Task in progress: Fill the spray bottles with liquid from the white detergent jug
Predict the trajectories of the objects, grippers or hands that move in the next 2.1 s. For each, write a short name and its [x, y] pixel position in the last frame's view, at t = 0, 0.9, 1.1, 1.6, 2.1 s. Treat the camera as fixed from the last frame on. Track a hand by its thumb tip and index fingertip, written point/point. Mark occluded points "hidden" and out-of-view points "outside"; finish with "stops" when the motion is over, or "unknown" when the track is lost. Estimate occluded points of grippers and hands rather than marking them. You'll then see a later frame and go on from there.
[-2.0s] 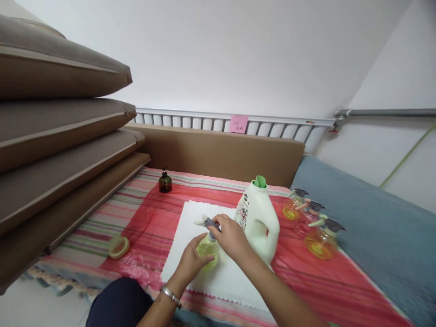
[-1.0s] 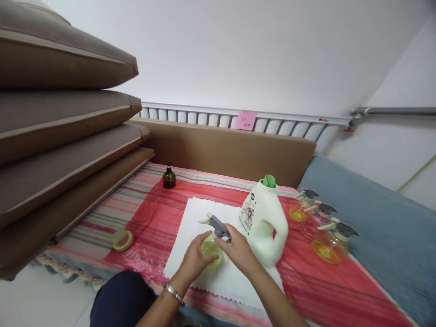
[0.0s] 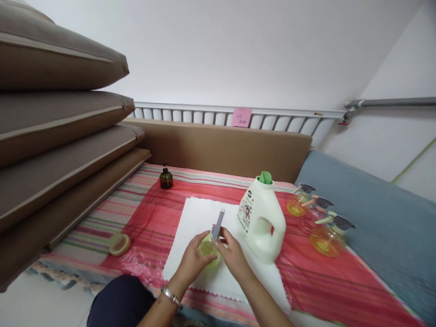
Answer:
left hand: [215, 254]/[210, 231] [212, 259]/[210, 230] [216, 240]/[208, 227] [215, 237]/[210, 226] [212, 238]/[212, 230]
right hand: [213, 238]/[213, 228] [204, 250]/[210, 233] [201, 249]/[207, 231] [200, 248]/[205, 232] [201, 251]/[208, 229]

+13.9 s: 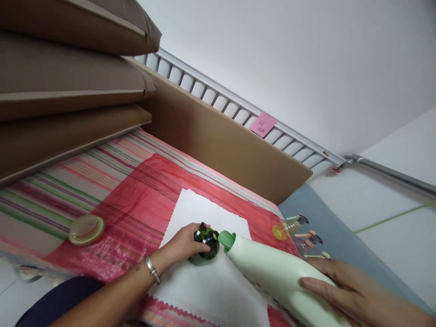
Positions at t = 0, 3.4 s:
white detergent jug: [283, 277] [294, 276]
right hand: [295, 275]/[312, 296] [297, 271]/[304, 281]

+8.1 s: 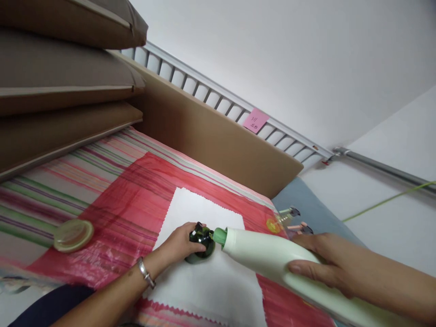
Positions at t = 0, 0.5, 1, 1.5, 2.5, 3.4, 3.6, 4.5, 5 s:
black pump head: [198, 229] [196, 228] [195, 228] [197, 229] [196, 229] [238, 224] [219, 228] stops
white detergent jug: hidden hidden [261, 222] [241, 207] [238, 205] stops
left hand: [204, 248]/[207, 227] [203, 246]/[203, 225] [202, 245]/[203, 224] [204, 246]/[204, 225] [203, 249]/[203, 219] [203, 248]/[199, 221] stops

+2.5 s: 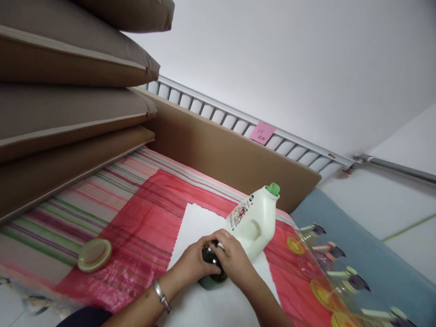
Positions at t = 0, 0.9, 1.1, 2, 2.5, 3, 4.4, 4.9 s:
black pump head: [211, 249] [255, 245] [234, 248] [230, 250] [231, 247] [233, 249] stops
right hand: [216, 243]/[208, 243] [263, 242]/[253, 235] [235, 248]/[229, 237] [227, 259]/[225, 242] [225, 261]/[224, 240] [225, 262]/[227, 245] [226, 260]/[225, 244] [225, 257]/[226, 245]

